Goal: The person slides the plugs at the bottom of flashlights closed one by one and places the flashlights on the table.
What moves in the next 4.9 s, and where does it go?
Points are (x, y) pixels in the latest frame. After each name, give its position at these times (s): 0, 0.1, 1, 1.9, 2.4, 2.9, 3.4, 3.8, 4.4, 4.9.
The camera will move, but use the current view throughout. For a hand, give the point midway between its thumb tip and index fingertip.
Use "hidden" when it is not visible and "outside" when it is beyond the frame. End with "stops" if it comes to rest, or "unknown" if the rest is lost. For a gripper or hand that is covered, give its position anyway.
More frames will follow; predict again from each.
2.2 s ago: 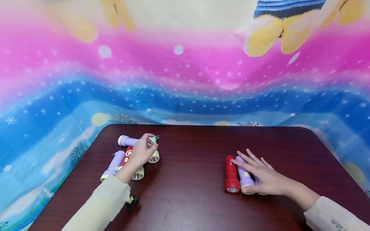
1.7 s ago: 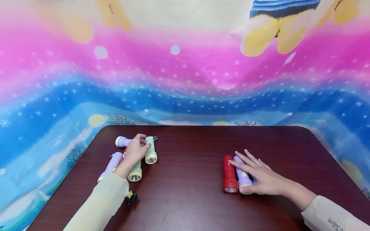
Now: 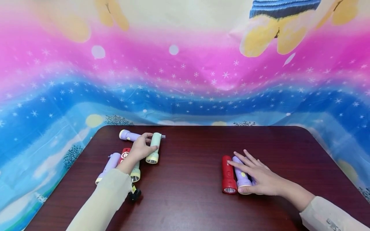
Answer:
mint green flashlight with yellow rim: (154, 148) (154, 148) (156, 146) (166, 148) (171, 150) (178, 154) (185, 157) (188, 156) (192, 156) (194, 157)
left hand: (156, 140) (156, 140) (157, 139) (166, 140) (172, 142) (180, 145) (188, 149) (191, 147) (194, 147) (196, 148)

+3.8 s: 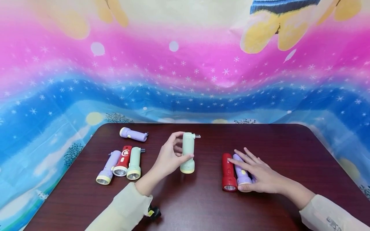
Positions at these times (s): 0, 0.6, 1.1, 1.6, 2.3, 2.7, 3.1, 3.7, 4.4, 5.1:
mint green flashlight with yellow rim: (188, 153) (192, 154) (194, 154) (199, 157) (204, 159) (207, 160) (207, 160) (210, 158) (212, 159) (212, 161)
left hand: (191, 145) (194, 145) (196, 146) (201, 147) (207, 150) (210, 150) (210, 150) (213, 149) (215, 150) (216, 151)
right hand: (236, 173) (236, 173) (234, 164) (226, 156) (217, 151) stops

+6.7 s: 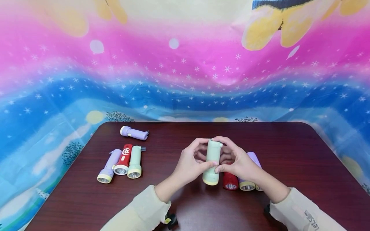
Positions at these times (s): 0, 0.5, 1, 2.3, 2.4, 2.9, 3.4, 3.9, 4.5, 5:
mint green flashlight with yellow rim: (212, 162) (211, 164) (210, 163) (200, 163) (200, 163) (202, 165) (206, 168) (211, 169) (214, 170) (215, 171)
left hand: (216, 153) (213, 153) (212, 151) (203, 151) (204, 151) (206, 153) (212, 156) (217, 159) (221, 160) (222, 161)
right hand: (216, 155) (215, 156) (215, 154) (235, 166) (235, 167) (234, 171) stops

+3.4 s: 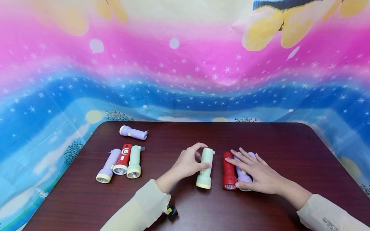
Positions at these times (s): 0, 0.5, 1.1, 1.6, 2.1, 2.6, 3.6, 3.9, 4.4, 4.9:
mint green flashlight with yellow rim: (206, 168) (210, 169) (214, 170) stops
left hand: (212, 157) (217, 159) (221, 160) (222, 161) (222, 160) (222, 159) (218, 158) (214, 157) (198, 153) (170, 146)

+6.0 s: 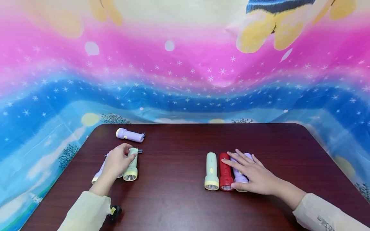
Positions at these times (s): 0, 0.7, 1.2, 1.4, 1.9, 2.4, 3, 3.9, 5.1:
mint green flashlight with yellow rim: (132, 164) (134, 164) (135, 164) (136, 164) (137, 161) (138, 159) (139, 158) (145, 157) (163, 157)
left hand: (135, 152) (138, 153) (140, 153) (141, 153) (142, 150) (142, 148) (142, 146) (148, 144) (165, 144)

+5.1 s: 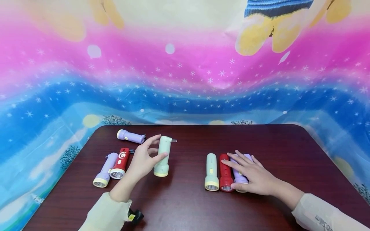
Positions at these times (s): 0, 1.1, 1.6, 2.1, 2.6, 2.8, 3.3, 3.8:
mint green flashlight with yellow rim: (164, 157) (175, 159) (182, 158) (189, 157) (195, 157) (197, 158) (199, 158) (201, 156)
left hand: (165, 144) (179, 148) (186, 147) (192, 147) (198, 146) (199, 147) (201, 147) (203, 145)

